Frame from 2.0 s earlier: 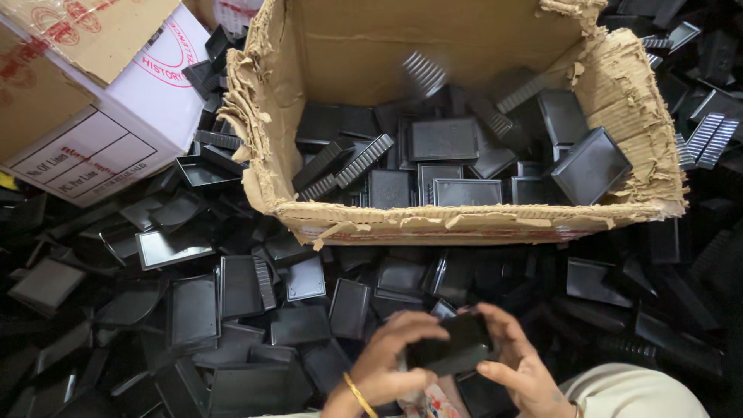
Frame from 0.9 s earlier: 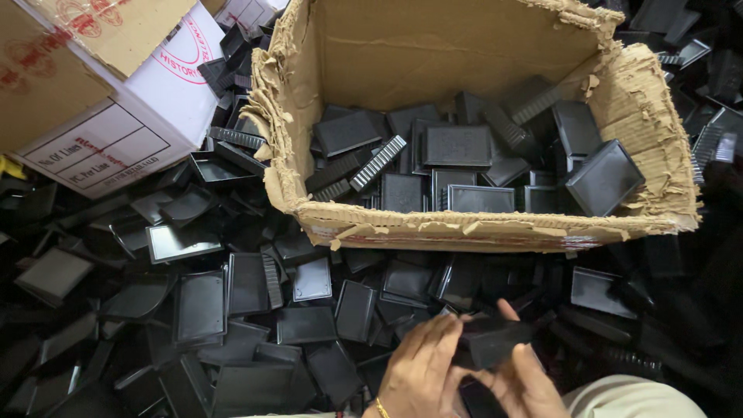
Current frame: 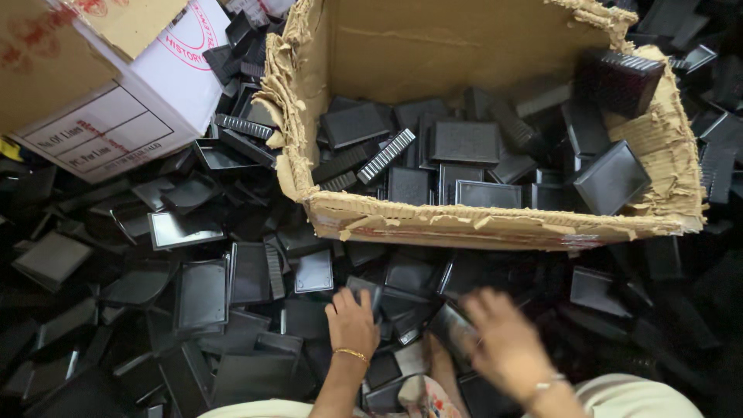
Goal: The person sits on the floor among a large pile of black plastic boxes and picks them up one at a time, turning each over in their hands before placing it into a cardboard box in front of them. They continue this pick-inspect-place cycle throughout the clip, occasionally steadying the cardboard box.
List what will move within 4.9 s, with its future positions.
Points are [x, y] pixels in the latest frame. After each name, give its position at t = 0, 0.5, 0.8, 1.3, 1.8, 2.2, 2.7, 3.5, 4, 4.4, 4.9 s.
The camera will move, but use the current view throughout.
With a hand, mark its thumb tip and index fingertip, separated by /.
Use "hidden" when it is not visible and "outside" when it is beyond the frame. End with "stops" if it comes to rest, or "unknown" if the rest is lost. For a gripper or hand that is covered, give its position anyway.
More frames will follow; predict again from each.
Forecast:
black plastic box: [455, 333] [445, 348] [449, 339] [449, 325] [455, 316] [459, 317] [472, 317] [535, 108] stops
left hand: [375, 329]/[361, 292] [416, 319]/[395, 268] [441, 358]/[427, 320] [444, 341]/[422, 312] [451, 350]/[435, 313] [455, 356]/[449, 315] [444, 337]/[441, 300] [378, 328]/[372, 297] [376, 303]/[359, 272] [397, 270]/[383, 245] [360, 270]/[342, 238]
right hand: [461, 332]/[465, 300] [460, 388]/[456, 325] [478, 373]/[483, 305] [472, 360]/[491, 295] [472, 360]/[494, 292] [476, 359]/[498, 288] [496, 333]/[491, 298] [426, 296]/[424, 269] [412, 301]/[411, 260] [459, 305]/[457, 285] [403, 349]/[404, 319]

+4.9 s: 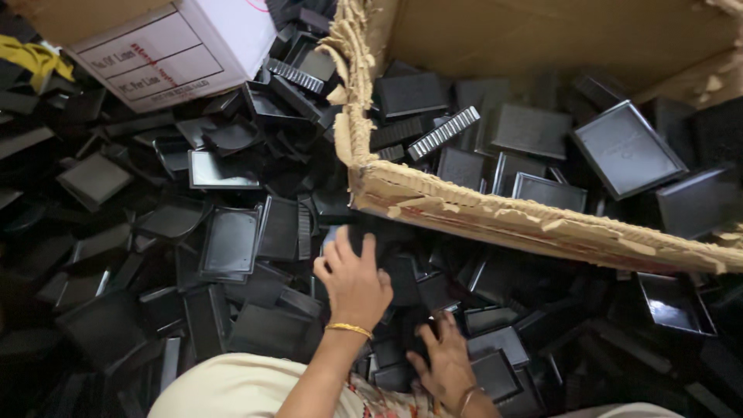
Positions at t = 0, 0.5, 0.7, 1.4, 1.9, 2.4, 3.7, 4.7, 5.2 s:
black plastic box: [427, 337] [457, 341] [471, 347] [485, 332] [492, 341] [501, 341] [372, 178] stops
left hand: [382, 274]/[371, 238] [416, 318]/[418, 297] [418, 302]/[422, 280] [444, 316]/[452, 286] [471, 370]/[490, 343] [487, 389]/[496, 341] [398, 298]/[400, 291] [375, 321]/[374, 288] [402, 299]/[379, 238]
right hand: [410, 358]/[417, 328] [469, 338]/[486, 298] [503, 335]/[494, 306] [521, 324]/[511, 305] [526, 327]/[503, 318] [539, 326]/[509, 300] [446, 392]/[443, 363] [598, 387]/[642, 362] [503, 322]/[500, 305]

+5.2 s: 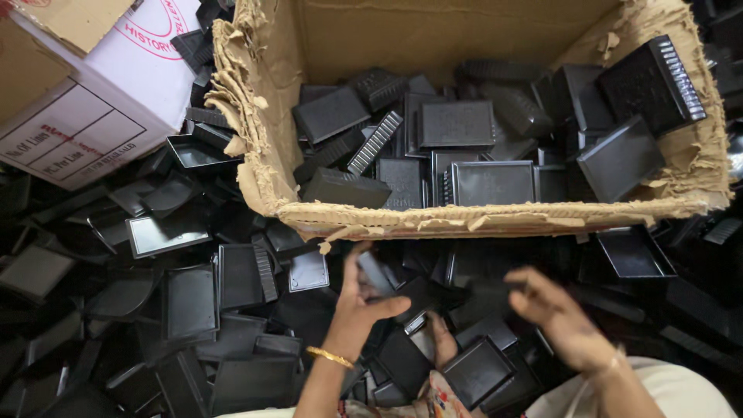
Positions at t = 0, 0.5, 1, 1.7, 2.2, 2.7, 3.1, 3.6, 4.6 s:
black plastic box: [488, 304] [469, 319] [466, 322] [490, 340] [476, 326] [534, 86] stops
black plastic box: [634, 252] [634, 252] [634, 252] [634, 252] [634, 252] [634, 252] [610, 282] [444, 344] [469, 355]
left hand: [403, 307]/[365, 250] [477, 342]/[448, 319] [471, 352]/[461, 315] [484, 345]/[489, 331] [447, 348]/[438, 304] [388, 341]/[374, 304] [378, 339]/[371, 313] [446, 368]/[426, 323] [447, 367]/[441, 323]
right hand: [509, 301]/[503, 284] [507, 305]/[475, 288] [514, 309]/[485, 284] [518, 343]/[503, 299] [506, 330]/[499, 298] [637, 265]/[683, 250] [604, 304]/[622, 292] [485, 375]/[486, 303] [492, 356]/[498, 326]

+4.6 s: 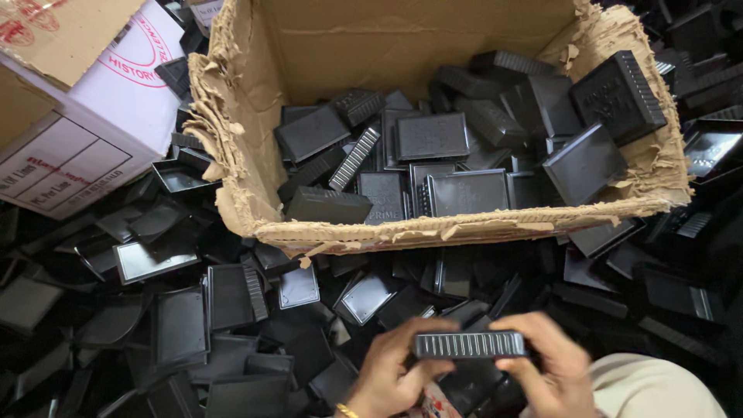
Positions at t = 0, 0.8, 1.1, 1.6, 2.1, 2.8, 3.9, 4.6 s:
black plastic box: [468, 344] [444, 177] stops
black plastic box: hidden hidden [476, 330] [441, 341] [455, 345] [512, 289] [508, 151] [508, 151]
black plastic box: hidden hidden hidden hidden hidden hidden [553, 311] [520, 291]
left hand: [448, 364]/[439, 320] [416, 359]/[397, 294] [364, 359]/[355, 284] [448, 366]/[412, 325] [457, 392]/[456, 339] [399, 330]/[391, 306] [352, 307]/[352, 306] [388, 372]/[383, 325]
right hand: [493, 349]/[496, 318] [484, 401]/[459, 359] [478, 357]/[482, 305] [466, 373]/[469, 306] [485, 375]/[489, 297] [551, 280]/[567, 259] [568, 329]/[562, 303] [556, 322]/[557, 305]

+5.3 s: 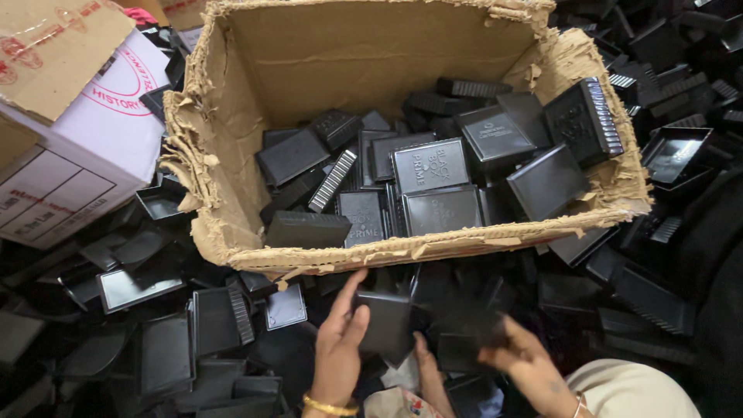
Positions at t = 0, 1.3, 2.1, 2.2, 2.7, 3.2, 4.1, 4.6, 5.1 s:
black plastic box: [467, 325] [464, 359] [472, 34] [386, 98] stops
black plastic box: hidden hidden hidden hidden [495, 302] [472, 340] [422, 371] [430, 373] [445, 344]
left hand: [365, 310]/[362, 278] [474, 403]/[463, 347] [370, 331]/[368, 308] [384, 345]/[383, 322] [407, 361]/[388, 318] [367, 374]/[360, 321] [434, 409]/[384, 311] [452, 411]/[405, 324] [408, 380]/[395, 330]
right hand: [491, 356]/[480, 324] [486, 369]/[477, 311] [529, 182]/[562, 158] [500, 261]/[487, 258] [471, 318]/[477, 306] [489, 360]/[494, 353] [452, 401]/[431, 350] [441, 409]/[435, 338] [460, 353]/[469, 303]

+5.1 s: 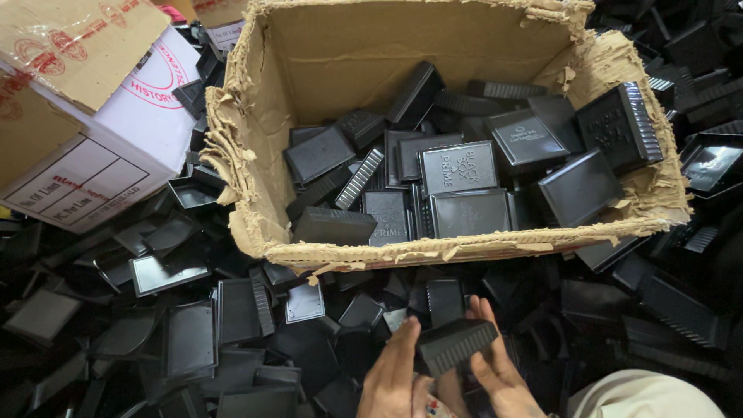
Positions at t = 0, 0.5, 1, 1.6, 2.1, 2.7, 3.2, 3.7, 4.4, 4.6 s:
black plastic box: [456, 345] [459, 358] [459, 354] [473, 340] [533, 214] [499, 87] stops
black plastic box: hidden hidden hidden hidden hidden hidden [472, 293] [482, 341] [457, 370] [452, 357]
left hand: [420, 377]/[409, 327] [452, 393]/[433, 351] [458, 393]/[454, 343] [445, 381]/[433, 343] [400, 343]/[382, 313] [419, 358]/[414, 335] [362, 333]/[358, 300] [383, 367]/[374, 342] [447, 391]/[441, 346] [445, 399]/[446, 352]
right hand: [473, 353]/[483, 305] [477, 348]/[468, 318] [469, 382]/[475, 317] [491, 351]/[493, 309] [582, 279]/[602, 252] [478, 323]/[473, 297] [478, 330]/[488, 310] [495, 366]/[508, 308] [495, 386]/[466, 325] [489, 375]/[474, 315]

